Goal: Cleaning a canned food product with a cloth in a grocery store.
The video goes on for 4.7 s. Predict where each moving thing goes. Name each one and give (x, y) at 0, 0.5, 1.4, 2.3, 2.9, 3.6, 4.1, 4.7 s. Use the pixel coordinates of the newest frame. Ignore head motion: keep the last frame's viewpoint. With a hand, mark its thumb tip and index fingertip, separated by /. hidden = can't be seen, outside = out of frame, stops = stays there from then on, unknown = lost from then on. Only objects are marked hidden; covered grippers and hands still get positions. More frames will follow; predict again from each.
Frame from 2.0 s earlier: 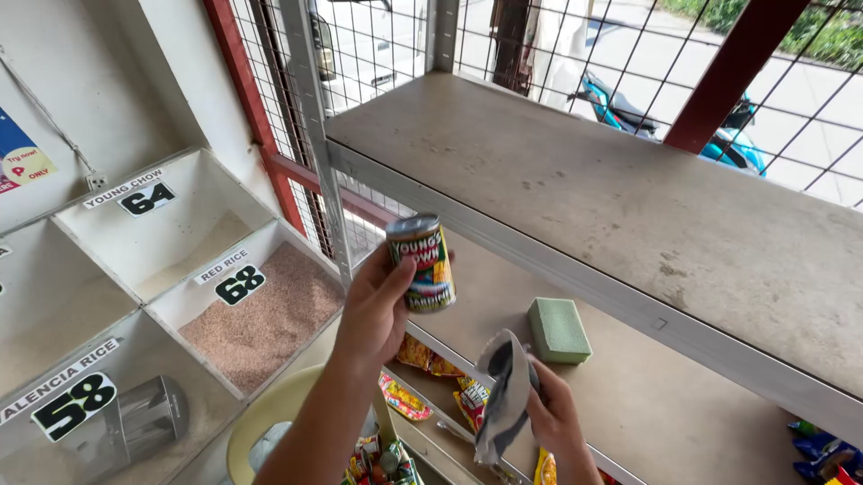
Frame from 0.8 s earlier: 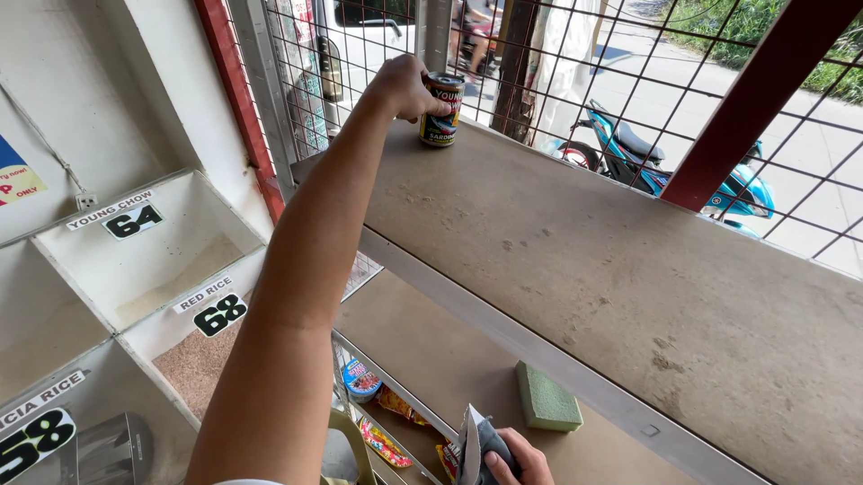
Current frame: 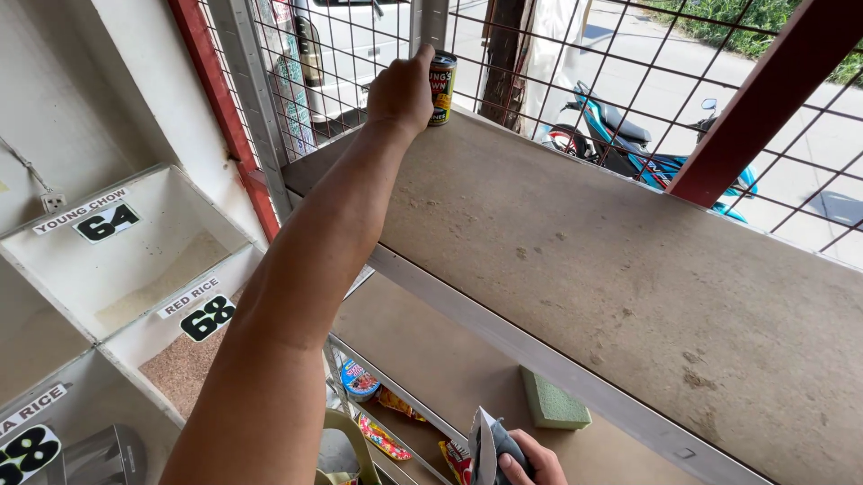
yellow Young's Town sardine can: (440, 90) (444, 85) hidden hidden hidden hidden (583, 103) (583, 103)
gray and white cloth: (494, 449) (493, 442) (494, 417) hidden hidden outside outside outside
left hand: (429, 84)/(426, 56) (434, 100)/(433, 41) outside outside outside outside outside outside/(519, 481)
right hand: (501, 458)/(493, 446) (501, 450)/(492, 438) (509, 416)/(502, 404) unknown

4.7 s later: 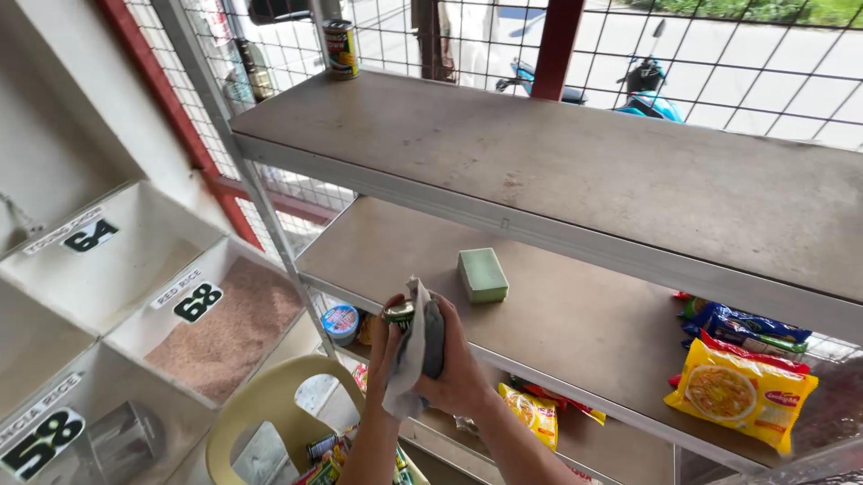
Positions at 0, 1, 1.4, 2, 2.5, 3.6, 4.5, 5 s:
green sardine can: (401, 330) (457, 306) (477, 290) (479, 282) (497, 311) (477, 331) (460, 314) (467, 306)
gray and white cloth: (417, 349) (473, 317) (496, 295) (503, 286) (517, 280) (494, 315) (481, 306) (506, 275)
left hand: (394, 328)/(403, 298) (417, 301)/(461, 276) (431, 284)/(481, 264) (439, 274)/(475, 247) (445, 293)/(477, 254) (434, 308)/(468, 273) (421, 280)/(464, 254) (431, 270)/(471, 253)
right hand: (406, 378)/(426, 295) (437, 352)/(483, 279) (467, 314)/(500, 266) (473, 329)/(508, 240) (505, 297)/(507, 262) (487, 338)/(489, 287) (467, 331)/(484, 277) (487, 297)/(509, 267)

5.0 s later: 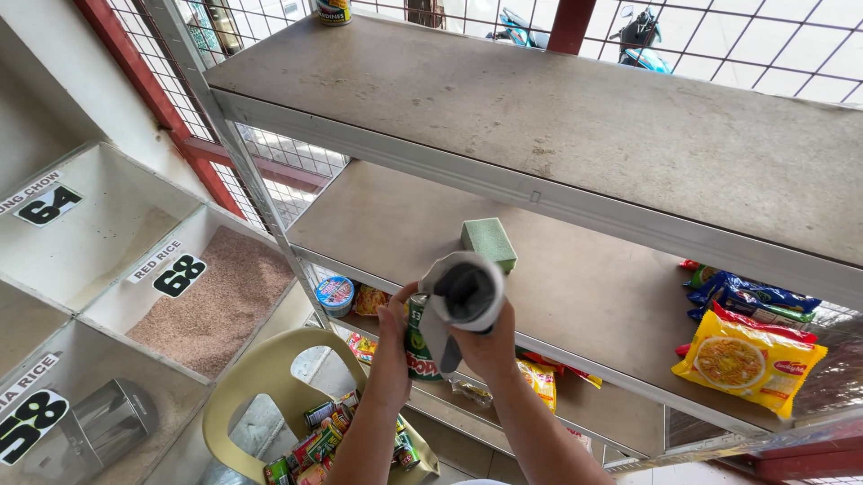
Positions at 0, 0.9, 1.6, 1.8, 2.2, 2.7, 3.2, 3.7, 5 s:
green sardine can: (422, 338) (424, 298) (405, 309) (409, 308) (409, 309) (406, 320) (389, 318) (399, 318) (409, 320)
gray and white cloth: (462, 299) (451, 304) (446, 326) (446, 329) (456, 332) (459, 324) (429, 341) (438, 337) (451, 336)
left hand: (379, 309)/(425, 283) (409, 297)/(411, 266) (383, 298)/(401, 270) (386, 296)/(401, 269) (397, 315)/(406, 272) (396, 326)/(413, 276) (349, 317)/(386, 277) (371, 320)/(400, 281) (397, 319)/(402, 280)
right hand: (447, 324)/(465, 291) (418, 332)/(438, 294) (430, 347)/(430, 314) (422, 364)/(432, 301) (442, 344)/(441, 311) (448, 335)/(453, 304) (407, 373)/(415, 301) (417, 373)/(420, 302) (444, 373)/(426, 297)

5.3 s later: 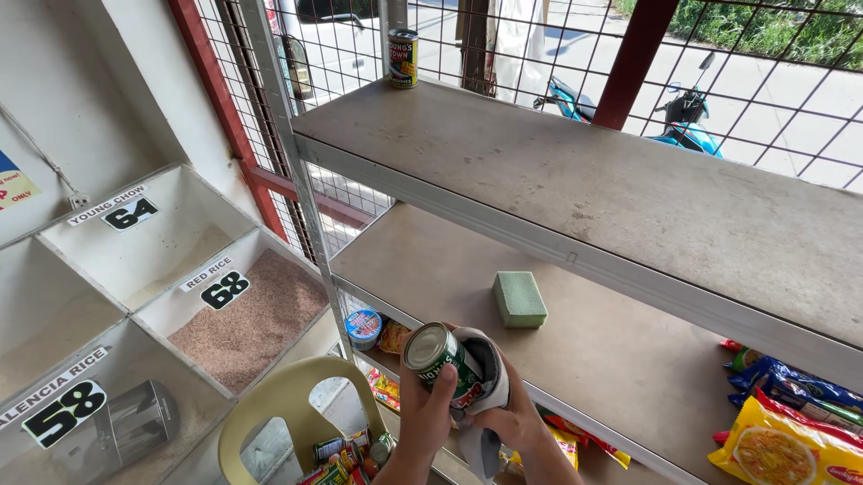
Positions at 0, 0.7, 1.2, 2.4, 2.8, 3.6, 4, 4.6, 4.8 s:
green sardine can: (444, 365) (435, 370) (426, 368) (443, 408) (443, 406) (425, 391) (427, 382) (419, 419) (393, 394)
gray and white cloth: (484, 385) (469, 382) (464, 389) (468, 372) (467, 367) (438, 396) (439, 381) (447, 375) (404, 396)
left hand: (450, 366)/(443, 331) (441, 372)/(434, 337) (419, 368)/(430, 334) (404, 349)/(468, 358) (402, 350)/(467, 354) (416, 357)/(440, 354) (416, 364)/(437, 353) (414, 375)/(435, 365) (376, 371)/(402, 355)
right hand: (480, 423)/(456, 341) (447, 411)/(456, 346) (442, 423)/(452, 354) (456, 377)/(467, 351) (449, 377)/(471, 337) (435, 437)/(437, 350) (422, 434)/(446, 337) (436, 391)/(449, 346) (397, 431)/(404, 349)

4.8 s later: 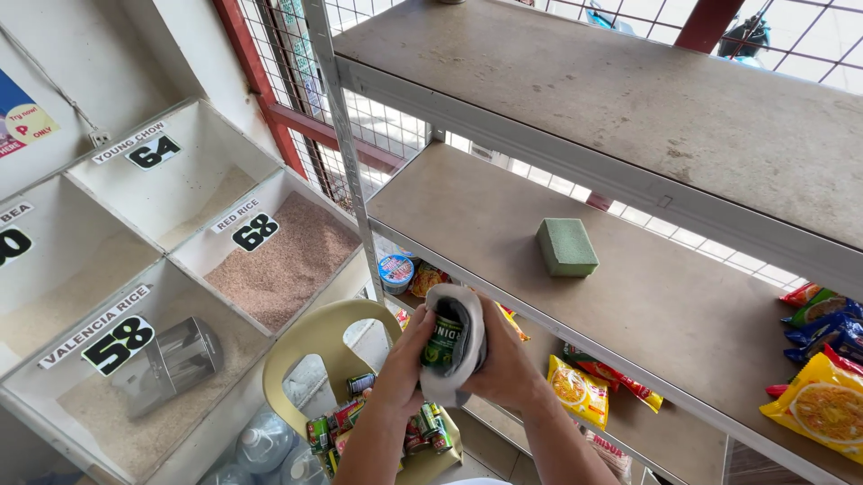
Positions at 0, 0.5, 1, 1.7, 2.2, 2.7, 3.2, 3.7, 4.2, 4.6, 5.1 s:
green sardine can: (444, 339) (425, 366) (464, 340) (448, 375) (477, 376) (512, 371) (531, 395) (524, 378) (518, 378) (515, 373) (496, 368)
gray and white cloth: (458, 342) (453, 324) (484, 333) (472, 368) (497, 351) (533, 363) (552, 353) (539, 365) (542, 363) (533, 362) (520, 363)
left hand: (428, 316)/(451, 301) (421, 335)/(435, 319) (451, 325)/(451, 298) (422, 373)/(444, 345) (438, 360)/(461, 335) (480, 357)/(498, 330) (498, 368)/(519, 344) (498, 366)/(515, 349) (480, 364)/(502, 337) (476, 359)/(505, 347) (456, 353)/(481, 338)
right hand: (450, 375)/(458, 295) (450, 343)/(456, 292) (473, 378)/(475, 285) (462, 411)/(448, 329) (492, 376)/(484, 320) (523, 415)/(519, 321) (544, 368)/(545, 330) (526, 411)/(530, 331) (533, 412)/(526, 331) (534, 438)/(519, 328) (513, 445)/(516, 322)

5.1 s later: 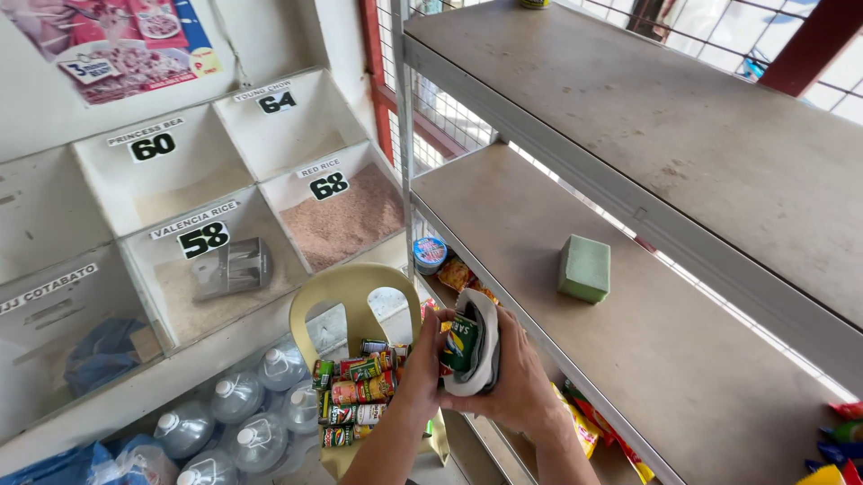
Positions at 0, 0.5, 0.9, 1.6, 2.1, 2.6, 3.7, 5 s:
green sardine can: (460, 345) (463, 338) (466, 356) (477, 346) (481, 372) (474, 363) (456, 379) (421, 357)
gray and white cloth: (476, 342) (479, 332) (498, 316) (505, 343) (545, 350) (491, 372) (487, 354) (452, 331)
left hand: (427, 316)/(458, 315) (437, 298)/(474, 297) (439, 305)/(476, 306) (448, 325)/(493, 316) (460, 350)/(495, 351) (458, 348)/(486, 332) (436, 355)/(462, 332) (422, 328)/(439, 315)
right hand: (441, 408)/(487, 306) (443, 362)/(489, 297) (480, 316)/(505, 293) (473, 405)/(506, 299) (568, 383)/(558, 354) (471, 412)/(495, 326) (486, 375)/(495, 325) (441, 347)/(465, 303)

